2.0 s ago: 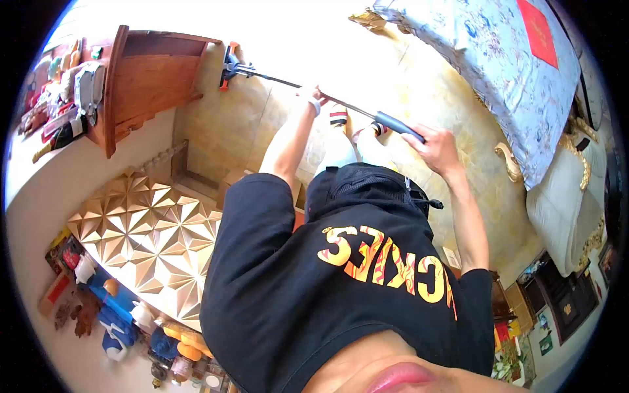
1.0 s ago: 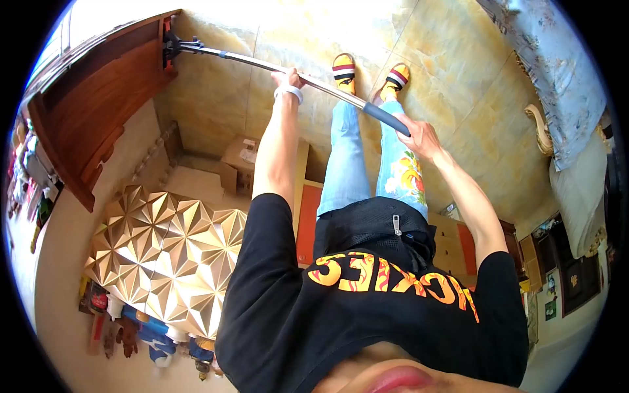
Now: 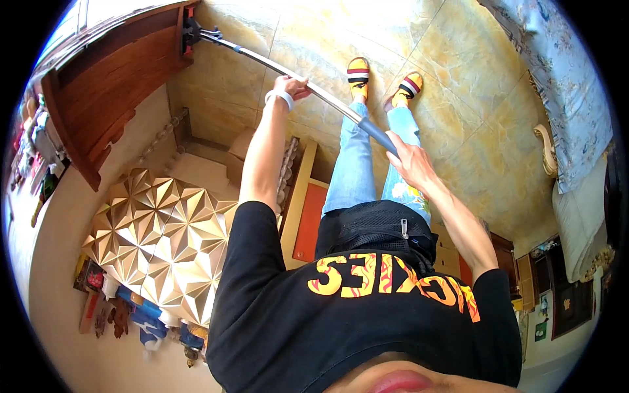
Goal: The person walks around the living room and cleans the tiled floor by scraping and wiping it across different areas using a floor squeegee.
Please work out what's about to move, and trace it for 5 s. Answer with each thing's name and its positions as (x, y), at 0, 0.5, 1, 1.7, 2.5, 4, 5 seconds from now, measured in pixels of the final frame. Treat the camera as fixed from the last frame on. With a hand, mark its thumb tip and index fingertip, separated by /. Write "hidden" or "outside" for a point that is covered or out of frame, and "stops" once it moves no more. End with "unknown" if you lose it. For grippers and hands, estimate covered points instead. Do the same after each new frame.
long-handled floor squeegee mop with orange and blue head: (275, 67) (390, 106) (322, 88) (490, 160) (251, 151) (228, 178) (505, 198)
left hand: (307, 78)/(304, 79) (454, 159)/(451, 158) (374, 90)/(376, 92) (534, 200)/(532, 203) (273, 119)/(274, 118) (245, 147)/(248, 146) (543, 214)/(539, 213)
right hand: (392, 154)/(391, 135) (515, 255)/(519, 244) (476, 195)/(480, 177) (568, 276)/(565, 275) (336, 186)/(331, 166) (276, 192)/(275, 179) (578, 286)/(577, 284)

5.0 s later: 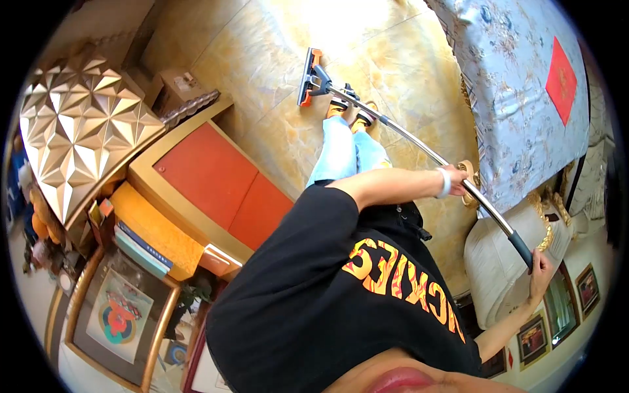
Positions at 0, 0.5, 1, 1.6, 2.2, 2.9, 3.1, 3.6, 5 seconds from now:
long-handled floor squeegee mop with orange and blue head: (413, 140) (312, 65) (344, 70) (459, 203) (452, 61) (469, 229) (464, 251) (485, 293) (511, 233)
left hand: (464, 173)/(458, 178) (335, 74)/(336, 78) (356, 81)/(356, 85) (463, 228)/(460, 228) (408, 80)/(397, 75) (416, 194)/(412, 189) (427, 207)/(426, 197) (412, 212)/(409, 205) (510, 241)/(511, 235)
right hand: (535, 248)/(530, 252) (422, 136)/(420, 133) (415, 136)/(408, 126) (475, 307)/(475, 303) (457, 122)/(457, 110) (471, 291)/(472, 285) (473, 309)/(473, 306) (499, 325)/(503, 321) outside

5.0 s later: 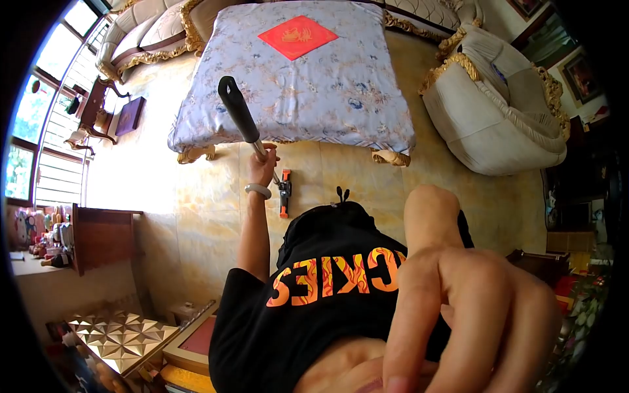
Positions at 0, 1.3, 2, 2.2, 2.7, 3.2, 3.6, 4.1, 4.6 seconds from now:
long-handled floor squeegee mop with orange and blue head: (260, 152) (359, 162) (331, 174) (297, 165) (375, 170) (426, 160) (354, 178) (319, 230) (408, 194)
left hand: (274, 150)/(276, 148) (344, 167)/(341, 167) (340, 180)/(337, 181) (311, 171)/(307, 174) (404, 169)/(406, 173) (462, 150)/(455, 156) (368, 168)/(368, 172) (309, 229)/(297, 241) (430, 175)/(431, 178)
right hand: (459, 365)/(455, 381) (442, 133)/(435, 116) (422, 173)/(415, 169) (362, 163)/(355, 159) (452, 162)/(445, 161) (511, 132)/(508, 132) (425, 146)/(422, 147) (353, 222)/(345, 220) (484, 130)/(486, 134)

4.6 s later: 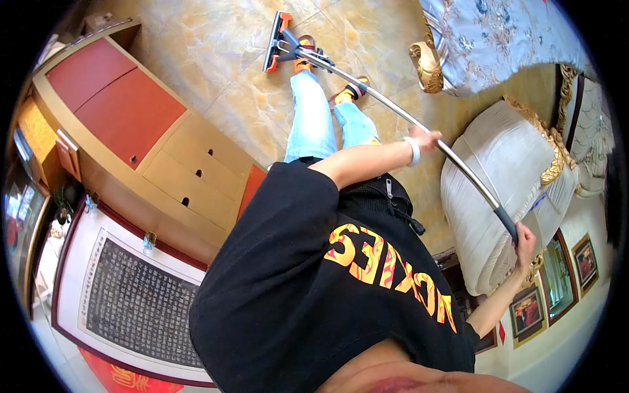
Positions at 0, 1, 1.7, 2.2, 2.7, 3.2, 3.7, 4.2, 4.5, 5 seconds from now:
long-handled floor squeegee mop with orange and blue head: (395, 107) (233, 44) (186, 25) (192, 43) (330, 43) (208, 59) (352, 80) (342, 74) (283, 108) (382, 97)
left hand: (437, 135)/(433, 136) (259, 45)/(266, 46) (216, 23)/(217, 23) (239, 42)/(237, 47) (390, 50)/(387, 50) (231, 51)/(238, 56) (410, 78)/(403, 88) (380, 76)/(373, 67) (275, 102)/(283, 105) (439, 95)/(429, 100)
right hand: (517, 221)/(511, 224) (348, 60)/(346, 53) outside (296, 41)/(299, 38) (524, 69)/(525, 78) (286, 8)/(301, 9) (512, 107)/(512, 115) (481, 51)/(488, 55) (345, 81)/(354, 76) (543, 97)/(542, 96)

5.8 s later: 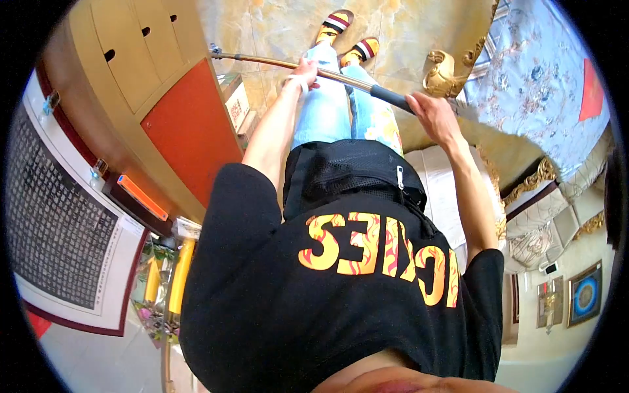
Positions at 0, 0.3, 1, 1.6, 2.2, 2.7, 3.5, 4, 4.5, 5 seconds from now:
long-handled floor squeegee mop with orange and blue head: (290, 65) (376, 66) (418, 57) (360, 12) (370, 199) (422, 99) (377, 184) (438, 155) (501, 111) (365, 201)
left hand: (318, 57)/(315, 64) (427, 72)/(418, 83) (452, 107)/(442, 106) (358, 34)/(326, 4) (376, 241)/(374, 241) (402, 80)/(400, 78) (369, 190)/(367, 190) (420, 115)/(417, 112) (373, 106)/(371, 109) (363, 180)/(361, 162)
right hand: (415, 97)/(418, 101) (530, 138)/(530, 141) (503, 227)/(496, 223) (391, 162)/(398, 140) (380, 295)/(378, 295) (414, 200)/(413, 194) (347, 283)/(348, 277) (389, 223)/(395, 213) (459, 125)/(469, 113) (333, 279)/(335, 272)

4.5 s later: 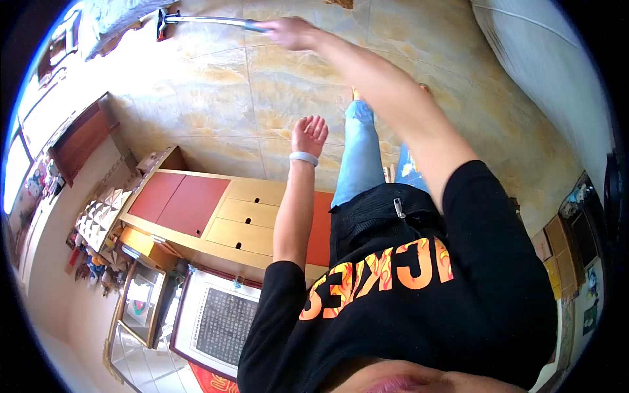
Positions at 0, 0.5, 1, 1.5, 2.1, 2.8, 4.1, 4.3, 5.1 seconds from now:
long-handled floor squeegee mop with orange and blue head: (211, 20) (457, 139) (491, 142) (304, 94) (512, 174) (486, 161) (546, 221) (541, 190) (560, 236)
left hand: (302, 118)/(311, 115) (443, 122)/(422, 114) (483, 126)/(473, 113) (322, 83)/(307, 76) (552, 204)/(544, 198) (518, 150)/(510, 146) (521, 169)/(520, 172) (509, 133)/(508, 136) (555, 221)/(548, 219)
right hand: (273, 37)/(256, 29) (528, 262)/(527, 249) (566, 261)/(567, 250) (403, 145)/(392, 121) (575, 239)/(573, 231) (576, 192)/(576, 181) (574, 290)/(578, 282) (568, 273)/(572, 264) (569, 319)/(568, 314)

